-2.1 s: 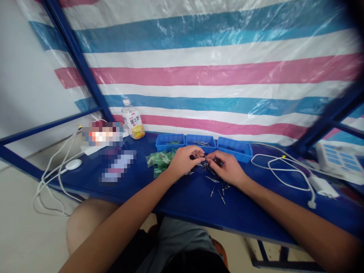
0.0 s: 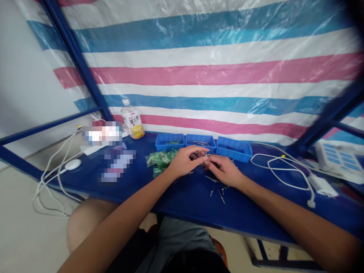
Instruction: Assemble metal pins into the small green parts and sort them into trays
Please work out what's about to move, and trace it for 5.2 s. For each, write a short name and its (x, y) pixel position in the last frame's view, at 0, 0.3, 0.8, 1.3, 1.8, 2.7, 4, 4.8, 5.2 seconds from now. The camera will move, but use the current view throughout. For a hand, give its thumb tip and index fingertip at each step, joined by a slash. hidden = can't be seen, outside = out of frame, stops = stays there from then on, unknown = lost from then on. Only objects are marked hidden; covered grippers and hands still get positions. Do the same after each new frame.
right hand: (206, 163)/(208, 170) (207, 161)/(208, 168) (207, 162)/(207, 169) (207, 162)/(208, 168) (208, 160)/(206, 163) (206, 162)/(208, 169) (208, 158)/(207, 165) (207, 170)/(203, 163) (209, 164)/(206, 163)

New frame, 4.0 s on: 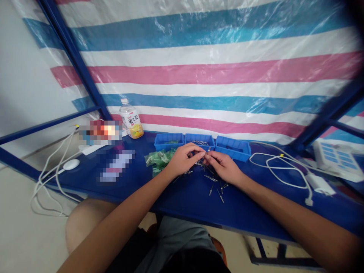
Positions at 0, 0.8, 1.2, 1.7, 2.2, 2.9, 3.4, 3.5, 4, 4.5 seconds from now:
left hand: (204, 154)/(206, 154) (202, 153)/(204, 155) (202, 154)/(204, 155) (201, 155)/(204, 148) (202, 156)/(207, 152) (198, 159)/(201, 160) (204, 159)/(202, 154) (204, 158)/(203, 151) (204, 158)/(205, 148) (206, 159)/(209, 157)
right hand: (207, 157)/(206, 164) (206, 169)/(202, 163) (208, 163)/(205, 162) (211, 155)/(206, 153) (209, 160)/(205, 158) (207, 161)/(203, 154) (208, 159)/(206, 161) (208, 159)/(206, 161) (207, 162)/(204, 164) (207, 161)/(205, 166)

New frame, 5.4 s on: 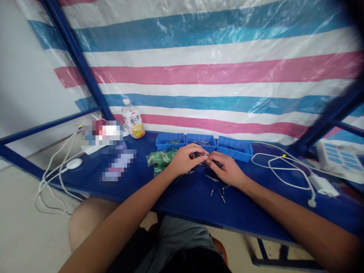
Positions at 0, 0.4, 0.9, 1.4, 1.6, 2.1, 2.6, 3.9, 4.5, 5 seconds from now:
metal pin: (206, 157) (206, 157) (207, 159) (207, 156) (207, 157) (209, 158) (209, 144) hidden hidden hidden
right hand: (208, 161)/(206, 166) (208, 162)/(206, 166) (209, 161)/(206, 164) (208, 162)/(206, 167) (208, 162)/(206, 167) (209, 161)/(205, 163) (210, 149)/(206, 153) (209, 158)/(209, 154) (210, 160)/(208, 158) (209, 159)/(206, 151)

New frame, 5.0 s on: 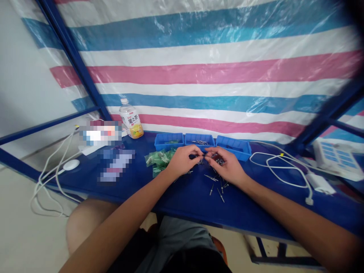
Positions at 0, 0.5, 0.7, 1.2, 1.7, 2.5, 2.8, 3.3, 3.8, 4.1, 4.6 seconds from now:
left hand: (201, 157)/(202, 157) (204, 157)/(203, 155) (205, 158)/(205, 152) (205, 156)/(206, 157) (202, 158)/(208, 147) (205, 156)/(207, 155) (206, 160)/(209, 159) (206, 157)/(207, 155) stops
right hand: (208, 159)/(205, 151) (207, 161)/(205, 160) (207, 161)/(206, 162) (208, 158)/(206, 160) (206, 161)/(205, 163) (207, 160)/(205, 165) (208, 160)/(205, 162) (206, 162)/(206, 168) (206, 161)/(207, 167) (207, 160)/(204, 161) (206, 160)/(206, 166)

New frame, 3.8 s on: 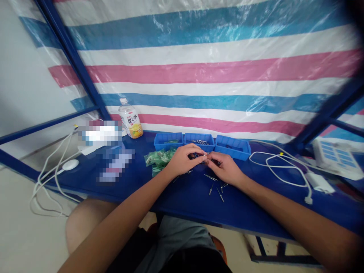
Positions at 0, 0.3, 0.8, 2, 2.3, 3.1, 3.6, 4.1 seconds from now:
left hand: (206, 158)/(207, 156) (205, 158)/(208, 157) (205, 158)/(206, 156) (199, 156)/(204, 143) (199, 156)/(206, 146) (202, 154)/(207, 151) (203, 156)/(202, 153) (203, 157)/(208, 149)
right hand: (206, 160)/(207, 166) (207, 159)/(204, 160) (205, 160)/(206, 166) (205, 168)/(199, 167) (207, 163)/(202, 162) (209, 160)/(205, 158) (209, 162)/(206, 144) (210, 157)/(210, 154)

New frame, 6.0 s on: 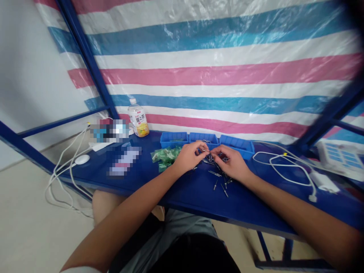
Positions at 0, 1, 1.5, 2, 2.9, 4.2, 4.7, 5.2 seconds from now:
metal pin: (209, 153) (211, 152) (212, 156) (211, 153) (211, 137) hidden hidden hidden
left hand: (208, 153)/(208, 151) (211, 152)/(213, 153) (212, 156)/(214, 155) (211, 151)/(212, 153) (206, 164)/(209, 161) (205, 162)/(207, 162) (206, 159)/(208, 159) (206, 155)/(212, 151)
right hand: (214, 156)/(211, 156) (212, 156)/(211, 161) (212, 157)/(209, 157) (212, 156)/(211, 162) (216, 140)/(212, 145) (213, 159)/(208, 156) (214, 155)/(209, 149) (213, 155)/(212, 155)

